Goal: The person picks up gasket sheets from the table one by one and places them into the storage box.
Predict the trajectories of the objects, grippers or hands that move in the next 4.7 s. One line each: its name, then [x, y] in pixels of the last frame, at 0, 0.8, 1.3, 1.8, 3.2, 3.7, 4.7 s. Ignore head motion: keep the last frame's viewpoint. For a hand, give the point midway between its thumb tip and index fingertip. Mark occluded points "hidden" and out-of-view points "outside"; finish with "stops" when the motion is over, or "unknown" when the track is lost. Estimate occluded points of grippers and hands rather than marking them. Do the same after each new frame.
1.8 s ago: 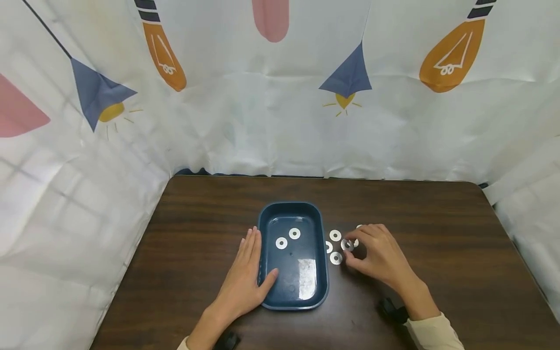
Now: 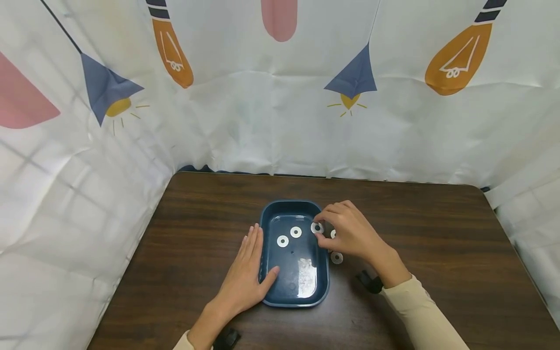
silver ring gasket: [317, 228] [306, 222] [294, 219] [285, 218] [281, 221] stops
right hand: [304, 231] [293, 225] [280, 221] [271, 220] [290, 217] [312, 223] [328, 253]

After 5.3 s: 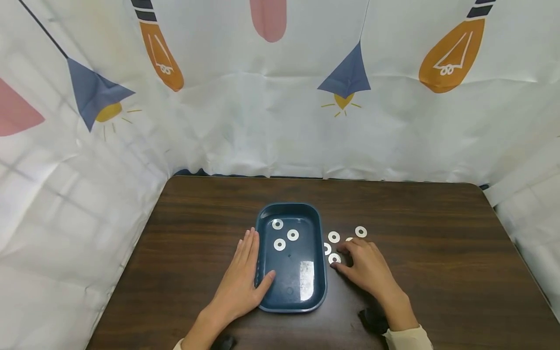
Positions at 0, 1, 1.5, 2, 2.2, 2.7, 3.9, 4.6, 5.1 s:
silver ring gasket: [334, 260] [336, 260] [336, 261] [337, 261] [336, 260] [338, 261] [341, 257] [340, 250] [335, 243]
right hand: [323, 261] [328, 266] [328, 265] [329, 266] [328, 265] [327, 265] [331, 260] [331, 252] [325, 247]

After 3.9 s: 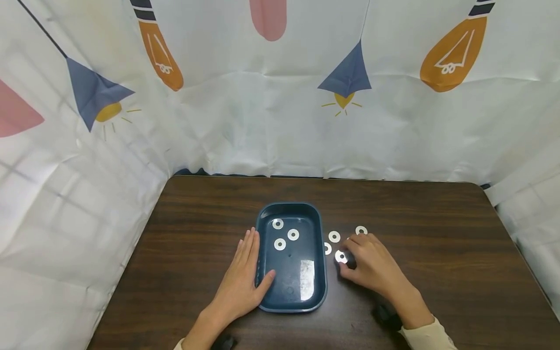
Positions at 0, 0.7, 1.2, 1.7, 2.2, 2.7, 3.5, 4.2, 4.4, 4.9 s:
silver ring gasket: [341, 257] [341, 250] [336, 243] [327, 237] [317, 233] [306, 233] [293, 232] [281, 228] [279, 227] [274, 228]
right hand: [332, 260] [331, 252] [326, 247] [316, 241] [305, 237] [293, 238] [280, 236] [266, 233] [265, 231] [260, 231]

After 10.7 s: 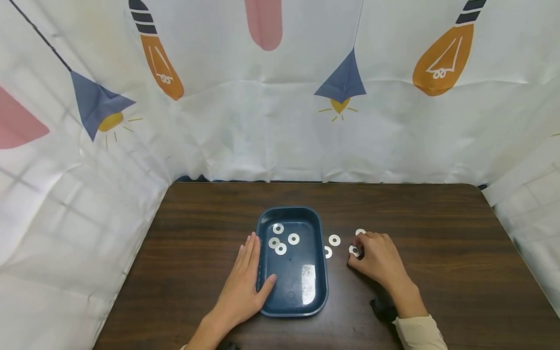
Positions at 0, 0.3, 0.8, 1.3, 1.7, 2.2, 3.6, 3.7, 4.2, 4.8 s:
silver ring gasket: [354, 250] [355, 251] [355, 253] [350, 249] [347, 248] [344, 248] [315, 232] [312, 231] [305, 232] [303, 233]
right hand: [344, 254] [345, 255] [345, 256] [338, 254] [334, 252] [332, 251] [302, 236] [299, 235] [291, 236] [289, 238]

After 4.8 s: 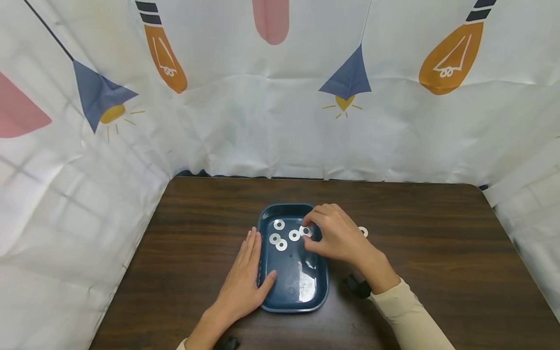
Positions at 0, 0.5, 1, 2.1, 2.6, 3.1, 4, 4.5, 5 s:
silver ring gasket: [305, 230] [297, 228] [291, 227] [273, 246] [275, 253] stops
right hand: [291, 234] [283, 233] [277, 232] [256, 248] [269, 233] [293, 229] [318, 240] [317, 246] [318, 250]

